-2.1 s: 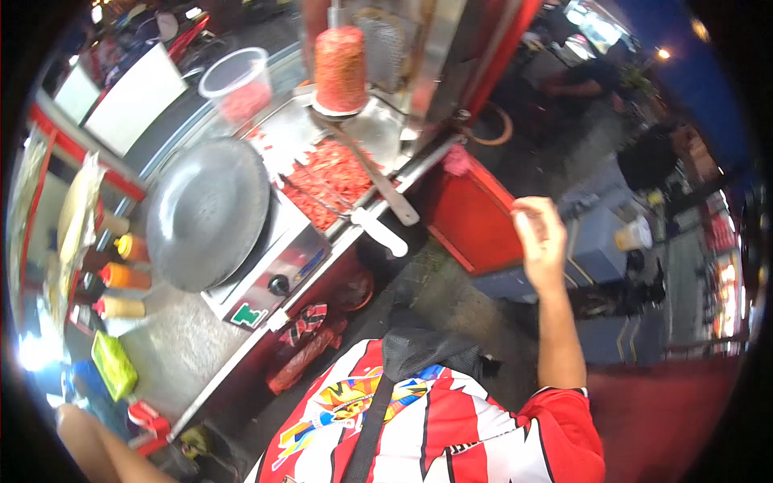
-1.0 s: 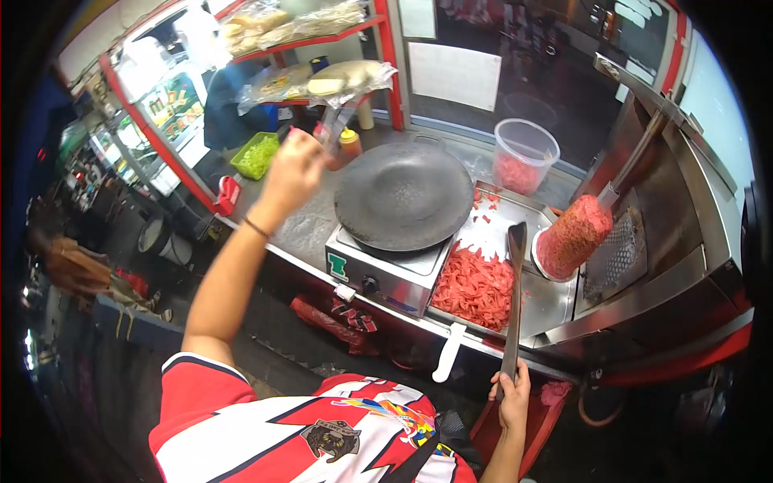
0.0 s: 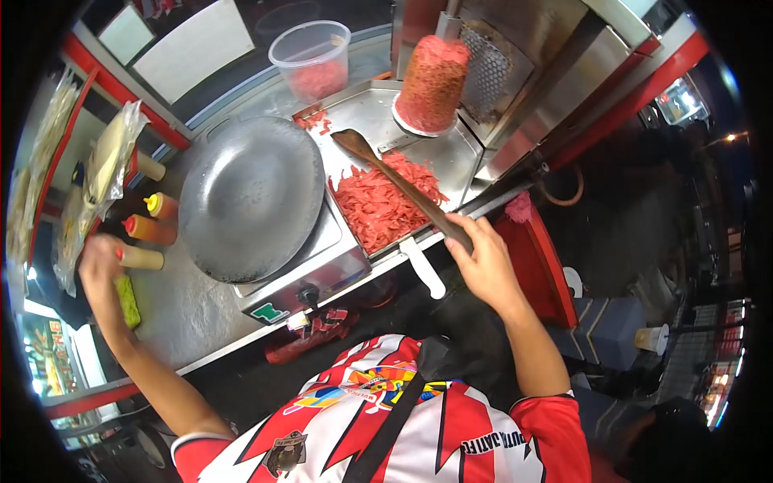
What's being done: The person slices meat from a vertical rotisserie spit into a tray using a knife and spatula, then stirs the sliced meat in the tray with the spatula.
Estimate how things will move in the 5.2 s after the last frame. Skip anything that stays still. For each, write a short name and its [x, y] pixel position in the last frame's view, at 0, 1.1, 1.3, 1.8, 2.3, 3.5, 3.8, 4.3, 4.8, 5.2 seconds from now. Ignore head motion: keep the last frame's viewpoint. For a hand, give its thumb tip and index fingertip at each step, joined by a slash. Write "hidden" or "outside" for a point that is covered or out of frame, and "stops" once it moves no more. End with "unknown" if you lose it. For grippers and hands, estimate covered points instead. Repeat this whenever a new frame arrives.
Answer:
wooden spatula: [401, 185] [409, 151] [407, 169] [393, 185] [400, 176] [381, 165] [393, 168] [385, 156] [392, 172] [381, 167]
long white-handled knife: [412, 251] [438, 264] [471, 283] [483, 185] [434, 47] [427, 117] [440, 145] [500, 190] [435, 67] [428, 88]
left hand: [111, 245]/[118, 239] [408, 226]/[391, 249] [410, 243]/[391, 260] [415, 259]/[400, 269] [446, 263]/[424, 270] [440, 227]/[437, 230] [428, 197]/[429, 231] [387, 186]/[402, 210] [442, 240]/[438, 248] [442, 236]/[437, 247]
right hand: [452, 243]/[453, 218] [460, 285]/[453, 287] [522, 319]/[516, 321] [545, 302]/[536, 284] [453, 144]/[458, 131] [469, 215]/[474, 200] [481, 228]/[485, 215] [563, 269]/[565, 255] [468, 176]/[473, 164] [454, 193]/[461, 178]

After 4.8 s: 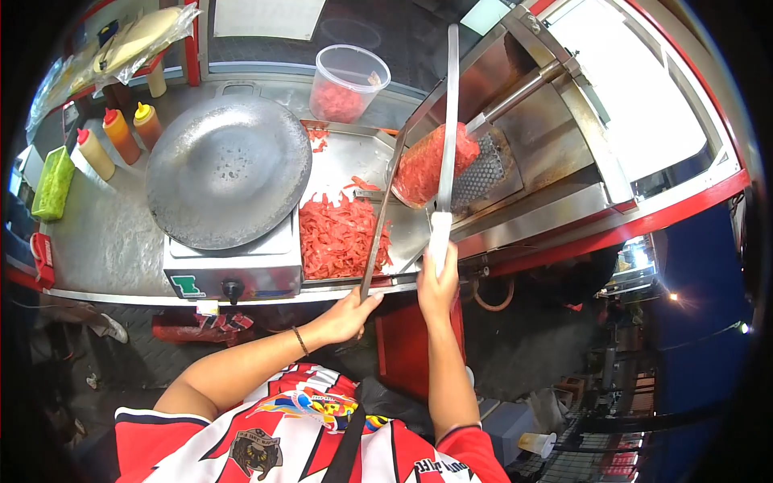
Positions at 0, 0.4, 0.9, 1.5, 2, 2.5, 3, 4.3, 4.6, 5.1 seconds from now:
wooden spatula: [383, 217] [383, 213] [388, 210] [380, 201] [374, 201] [383, 217] [386, 217] [378, 203] stops
long white-handled knife: [449, 151] [431, 163] [411, 177] [434, 259] [447, 274] [444, 150] [426, 152] [442, 272] [445, 273] [458, 237]
left hand: [381, 295]/[371, 301] [383, 291]/[372, 299] [394, 267]/[386, 282] [363, 229]/[368, 257] [352, 233]/[352, 260] [388, 294]/[378, 298] [394, 279]/[380, 281] [361, 231]/[362, 257] [356, 228]/[356, 253] [356, 262]/[350, 286]
right hand: [428, 250]/[435, 243] [406, 260]/[417, 250] [409, 266]/[416, 258] [462, 346]/[467, 339] [481, 353]/[485, 342] [429, 250]/[433, 244] [409, 248]/[417, 242] [472, 352]/[477, 346] [477, 352]/[483, 345] [482, 343]/[482, 339]

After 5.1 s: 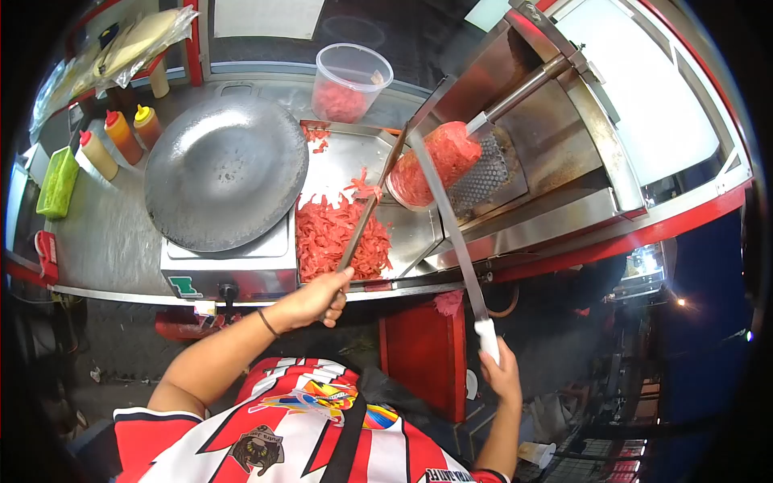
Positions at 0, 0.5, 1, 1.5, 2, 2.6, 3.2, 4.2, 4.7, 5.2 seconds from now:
wooden spatula: [372, 203] [381, 219] [387, 207] [384, 201] [367, 212] [383, 211] [382, 204] [370, 202] [379, 221] [383, 225]
long white-handled knife: [459, 242] [436, 176] [418, 169] [408, 215] [458, 262] [425, 195] [412, 221] [444, 284] [452, 191] [439, 152]
left hand: [351, 267]/[344, 291] [383, 293]/[372, 299] [392, 275]/[387, 280] [378, 242]/[378, 269] [351, 254]/[349, 282] [385, 283]/[377, 287] [376, 244]/[379, 272] [345, 237]/[344, 265] [379, 297]/[366, 308] [387, 297]/[376, 302]
right hand: [481, 352]/[482, 348] [409, 275]/[416, 265] [407, 267]/[414, 259] [419, 300]/[427, 295] [483, 358]/[486, 352] [404, 292]/[408, 288] [424, 306]/[432, 303] [473, 368]/[477, 362] [439, 302]/[441, 301] [409, 255]/[415, 253]

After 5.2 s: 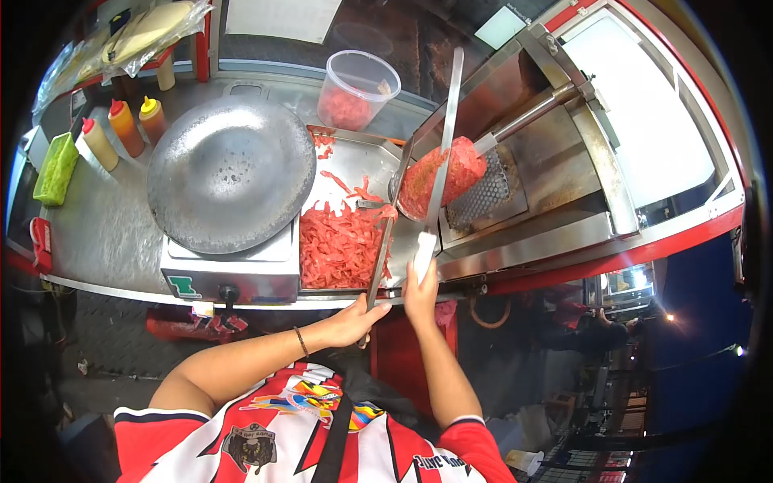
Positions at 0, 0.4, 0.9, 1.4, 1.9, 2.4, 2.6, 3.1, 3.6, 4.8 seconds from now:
wooden spatula: [386, 235] [391, 221] [391, 218] [380, 214] [371, 221] [386, 236] [389, 234] [391, 229] [386, 215] [383, 234]
long white-handled knife: [443, 167] [421, 178] [414, 229] [430, 279] [456, 279] [450, 167] [436, 180] [414, 186] [421, 266] [460, 207]
left hand: [388, 306]/[376, 310] [396, 286]/[385, 296] [388, 261]/[385, 286] [359, 240]/[362, 269] [351, 261]/[346, 289] [387, 313]/[375, 316] [392, 308]/[382, 308] [396, 283]/[389, 298] [367, 245]/[374, 275] [377, 305]/[373, 314]
right hand: [410, 266]/[415, 264] [408, 270]/[415, 265] [416, 317]/[422, 313] [446, 363]/[452, 358] [480, 365]/[484, 362] [413, 266]/[418, 264] [406, 280]/[411, 277] [407, 280]/[413, 276] [435, 357]/[441, 354] [442, 316]/[444, 314]

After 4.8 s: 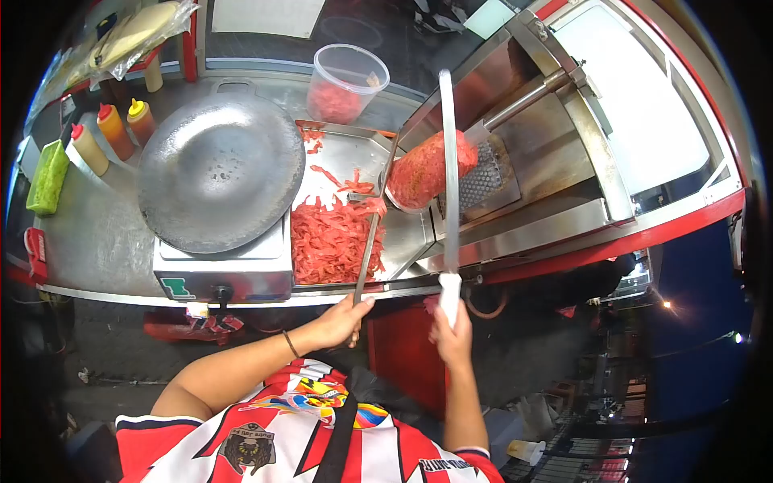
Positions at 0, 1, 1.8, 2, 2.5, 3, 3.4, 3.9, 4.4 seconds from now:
wooden spatula: [374, 227] [384, 216] [371, 208] [370, 209] [378, 224] [382, 215] [380, 210] [371, 207] [380, 212]
long white-handled knife: [452, 197] [414, 177] [431, 280] [443, 267] [444, 140] [407, 213] [403, 226] [437, 279] [457, 144]
left hand: [371, 299]/[367, 308] [389, 279]/[380, 293] [352, 239]/[357, 267] [350, 249]/[351, 277] [379, 301]/[370, 300] [386, 272]/[382, 286] [375, 250]/[377, 277] [351, 245]/[354, 273] [376, 282]/[373, 289]
right hand: [438, 308]/[439, 305] [397, 275]/[405, 267] [452, 351]/[457, 345] [476, 357]/[479, 354] [410, 240]/[417, 240] [394, 298]/[403, 287] [406, 315]/[414, 311] [470, 365]/[475, 359] [422, 252]/[425, 255]

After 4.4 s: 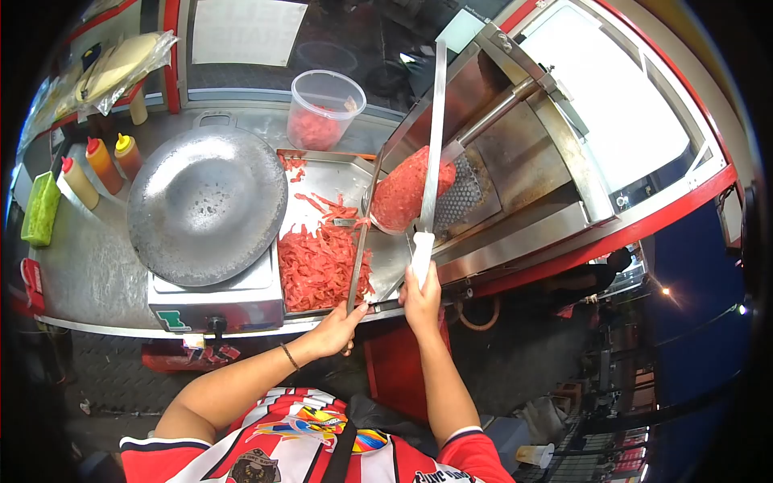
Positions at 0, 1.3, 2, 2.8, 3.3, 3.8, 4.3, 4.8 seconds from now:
long white-handled knife: [434, 163] [399, 242] [399, 183] [399, 261] [405, 222] [388, 219] [422, 290] [419, 158]
left hand: [365, 304]/[363, 311] [372, 300]/[365, 311] [375, 311]/[368, 313] [350, 286]/[354, 312] [369, 316]/[362, 321] [374, 288]/[369, 308] [343, 270]/[347, 297] [371, 325]/[361, 333]
right hand: [408, 272]/[411, 275] [403, 338]/[405, 339] [385, 283]/[392, 278] [419, 342]/[422, 336] [387, 312]/[392, 306] [394, 308]/[402, 306] [459, 371]/[466, 366] [402, 255]/[408, 256]

